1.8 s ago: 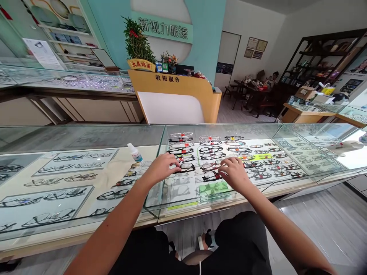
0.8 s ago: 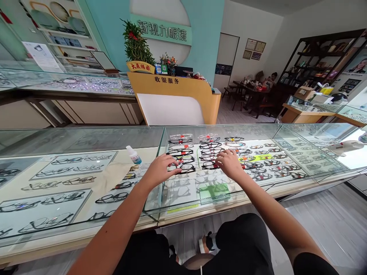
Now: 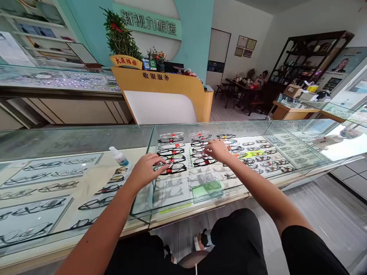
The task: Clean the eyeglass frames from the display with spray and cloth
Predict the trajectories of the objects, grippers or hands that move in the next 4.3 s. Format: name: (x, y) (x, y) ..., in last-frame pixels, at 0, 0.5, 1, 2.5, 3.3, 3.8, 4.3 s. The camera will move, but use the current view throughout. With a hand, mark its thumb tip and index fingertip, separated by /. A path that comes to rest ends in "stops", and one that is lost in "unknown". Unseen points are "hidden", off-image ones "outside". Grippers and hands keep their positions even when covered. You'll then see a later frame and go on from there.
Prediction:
right hand: (205, 152)/(205, 153) (213, 150)/(213, 150) (240, 171)/(239, 171) (232, 141)/(230, 142) (228, 140)/(227, 140) (226, 141)/(227, 141) (233, 146)/(231, 146)

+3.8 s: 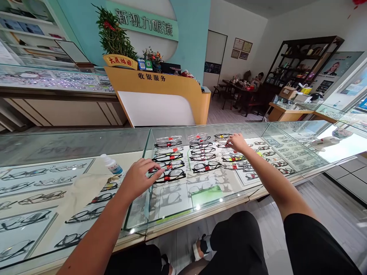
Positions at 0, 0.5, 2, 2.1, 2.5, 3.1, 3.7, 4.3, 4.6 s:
clear-framed eyeglasses: hidden hidden (233, 162) (232, 161) (170, 155) (173, 148) (178, 150) (187, 152) (183, 147)
left hand: (164, 170)/(160, 172) (163, 170)/(159, 171) (164, 167)/(162, 170) (164, 166)/(163, 169) (174, 150)/(175, 155) (170, 149)/(171, 150) (172, 151)/(172, 152) (154, 146)/(151, 152) (167, 150)/(172, 148)
right hand: (226, 145)/(227, 144) (233, 150)/(231, 150) (237, 162)/(234, 162) (235, 160)/(231, 160) (179, 150)/(173, 152) (178, 149)/(177, 149) (181, 149)/(181, 153) (187, 152)/(188, 156) (189, 147)/(188, 149)

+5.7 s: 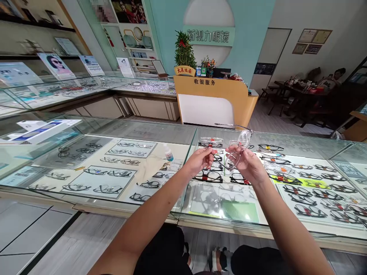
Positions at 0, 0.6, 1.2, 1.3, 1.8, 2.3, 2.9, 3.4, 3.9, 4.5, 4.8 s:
clear-framed eyeglasses: (239, 148) (257, 144) (252, 143) (250, 144) (232, 149) (219, 154) (231, 147) (235, 146) stops
small white spray bottle with blue label: (169, 153) (166, 153) (197, 139) (203, 141) (202, 150) (208, 156) (213, 155) (181, 136) (179, 140) stops
left hand: (215, 148)/(214, 154) (173, 154)/(162, 145) (201, 141)/(202, 140) (201, 133)/(207, 144) (198, 137)/(204, 157) (212, 147)/(209, 160) (218, 154)/(211, 163) (186, 138)/(185, 136) (183, 144)/(181, 141) (165, 166)/(165, 157) (158, 166)/(162, 162)
right hand: (243, 151)/(238, 152) (263, 144)/(259, 146) (256, 144)/(250, 145) (253, 145)/(249, 146) (232, 152)/(231, 154) (223, 159)/(219, 160) (235, 150)/(231, 152) (239, 147)/(236, 150) stops

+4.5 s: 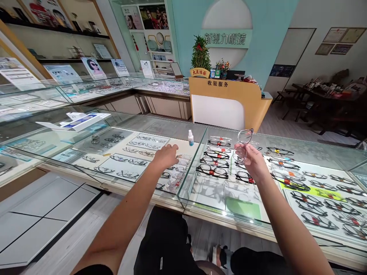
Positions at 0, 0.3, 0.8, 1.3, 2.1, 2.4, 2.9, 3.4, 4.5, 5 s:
clear-framed eyeglasses: (243, 144) (243, 146) (244, 144) (246, 145) (242, 146) (238, 147) (237, 148) (233, 149) (228, 155) (230, 156)
beige cleaning cloth: (167, 158) (167, 158) (190, 155) (229, 149) (235, 137) (228, 135) (223, 135) (228, 138) stops
right hand: (246, 146)/(243, 147) (246, 147)/(243, 148) (247, 147)/(244, 148) (250, 146)/(246, 148) (244, 149)/(242, 153) (241, 150)/(239, 154) (239, 152)/(237, 155) (238, 153)/(236, 157) (228, 157)/(223, 159) (229, 156)/(224, 156)

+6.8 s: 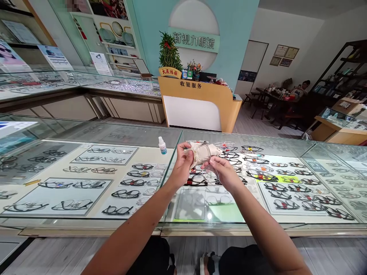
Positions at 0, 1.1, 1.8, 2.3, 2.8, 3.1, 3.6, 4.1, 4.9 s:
clear-framed eyeglasses: (205, 155) (204, 163) (203, 163) (203, 162) (204, 162) (203, 159) (203, 158) (202, 158) (215, 151)
beige cleaning cloth: (202, 153) (200, 157) (206, 158) (206, 159) (206, 157) (206, 155) (207, 156) (208, 160) (209, 166)
left hand: (192, 150)/(192, 149) (204, 157)/(198, 150) (198, 153)/(202, 160) (201, 155)/(203, 155) (203, 157)/(204, 154) (198, 152)/(203, 152) (197, 152)/(202, 152) unknown
right hand: (209, 160)/(207, 167) (204, 168)/(203, 173) (204, 169)/(198, 173) (203, 170)/(196, 169) (203, 168)/(197, 165) (205, 166)/(199, 167) (204, 167)/(198, 167) (205, 167)/(201, 170) (212, 159)/(209, 162)

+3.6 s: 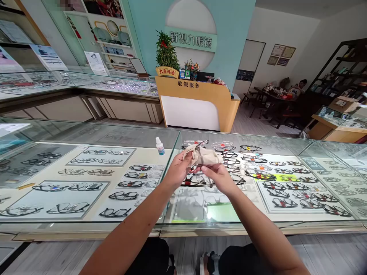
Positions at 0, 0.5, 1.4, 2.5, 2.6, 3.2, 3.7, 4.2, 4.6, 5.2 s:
clear-framed eyeglasses: (200, 159) (199, 159) (212, 151) (210, 152) (210, 150) (210, 152) (210, 152) (210, 152) (212, 150) (226, 147)
beige cleaning cloth: (204, 157) (205, 160) (206, 167) (207, 169) (208, 167) (207, 169) (207, 170) (207, 169) (209, 168) (201, 156)
right hand: (202, 168)/(196, 168) (202, 168)/(198, 170) (210, 160)/(207, 162) (210, 160)/(208, 158) (212, 158)/(209, 156) (211, 159)/(209, 160) (211, 160)/(210, 158) (211, 159)/(210, 158) (214, 156)/(211, 156) (229, 149)/(227, 150)

